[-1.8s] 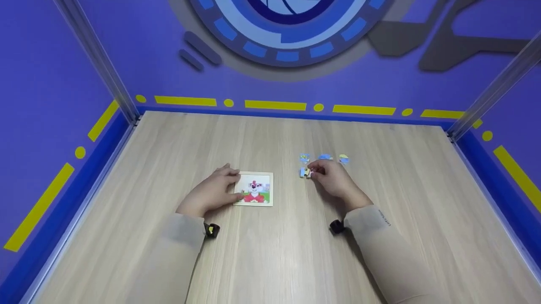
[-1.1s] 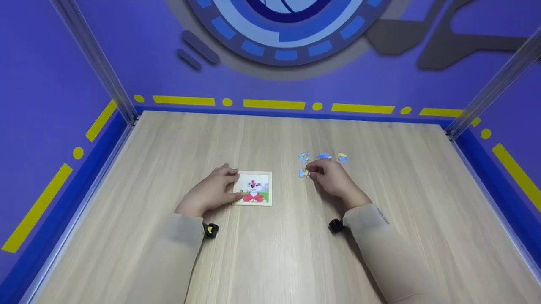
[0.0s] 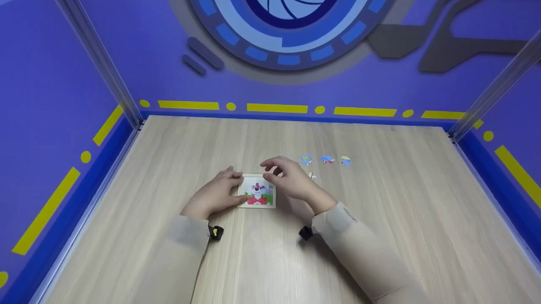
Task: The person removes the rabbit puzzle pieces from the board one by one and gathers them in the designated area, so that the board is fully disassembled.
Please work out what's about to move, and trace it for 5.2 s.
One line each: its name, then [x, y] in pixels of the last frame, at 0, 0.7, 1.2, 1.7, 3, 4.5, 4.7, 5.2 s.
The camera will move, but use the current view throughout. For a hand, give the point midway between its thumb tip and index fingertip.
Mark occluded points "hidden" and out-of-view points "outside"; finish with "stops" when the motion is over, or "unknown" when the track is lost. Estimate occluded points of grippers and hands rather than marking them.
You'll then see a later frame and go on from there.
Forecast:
rabbit face puzzle piece: [258, 189] [258, 189] [258, 189] [256, 188] [257, 187] [271, 182] [284, 181] [308, 176]
right hand: [266, 174] [260, 188] [262, 191] [262, 192] [262, 191] [276, 183] [288, 182] [312, 177]

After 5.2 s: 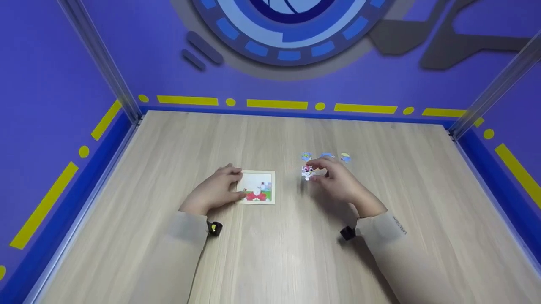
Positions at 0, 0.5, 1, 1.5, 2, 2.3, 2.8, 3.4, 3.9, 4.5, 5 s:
rabbit face puzzle piece: [308, 172] [322, 170] [329, 174] stops
right hand: [312, 174] [327, 171] [333, 174] [334, 175] [334, 175] [332, 172] [304, 168] [274, 169] [271, 179] [268, 187] [266, 189]

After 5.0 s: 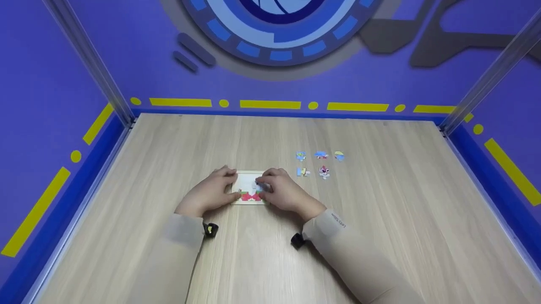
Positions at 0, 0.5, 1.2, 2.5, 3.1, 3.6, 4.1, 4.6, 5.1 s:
pale blue and white puzzle piece: [259, 187] [258, 187] [260, 186] [281, 182] [319, 173] [340, 170] [342, 172] stops
right hand: [261, 190] [261, 191] [262, 189] [284, 186] [322, 175] [343, 171] [345, 173] [345, 174] [340, 169]

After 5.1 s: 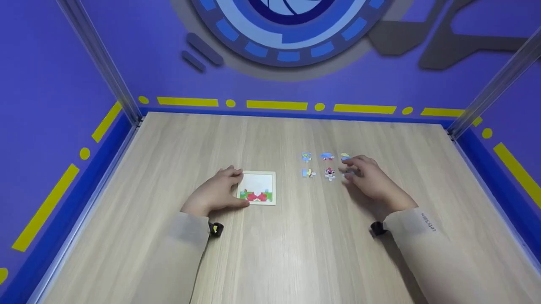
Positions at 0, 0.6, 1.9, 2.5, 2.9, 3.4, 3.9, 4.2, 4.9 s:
right hand: [346, 171] [305, 164] [254, 179] [250, 194] [249, 197] [250, 197] [250, 197] [250, 198] [250, 191]

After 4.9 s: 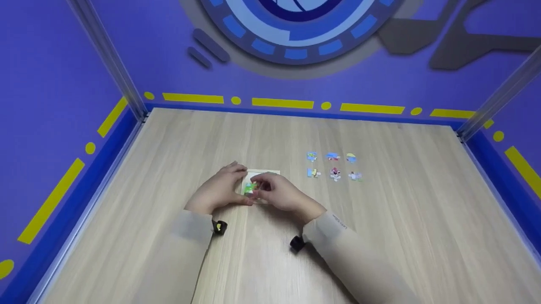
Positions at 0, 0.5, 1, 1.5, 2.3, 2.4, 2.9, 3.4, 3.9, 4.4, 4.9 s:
green corner puzzle piece: [250, 188] [266, 184] [293, 183] [306, 188] [313, 191] stops
right hand: [254, 190] [270, 185] [297, 185] [311, 190] [316, 193] [315, 192] [301, 186] [278, 171] [266, 180] [265, 193] [264, 198]

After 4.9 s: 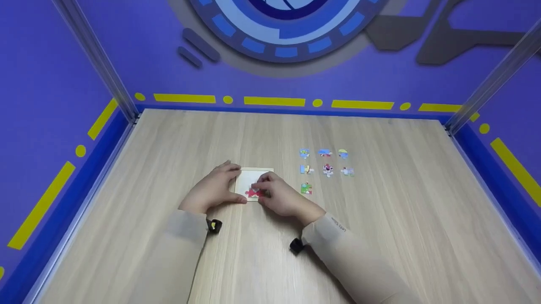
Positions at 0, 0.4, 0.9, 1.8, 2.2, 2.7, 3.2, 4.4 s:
red puzzle piece: [254, 193] [253, 193] [254, 193] [254, 193] [255, 192] [267, 190] [303, 185] [331, 190]
right hand: [258, 195] [259, 197] [259, 197] [257, 196] [258, 195] [270, 192] [305, 188] [333, 193]

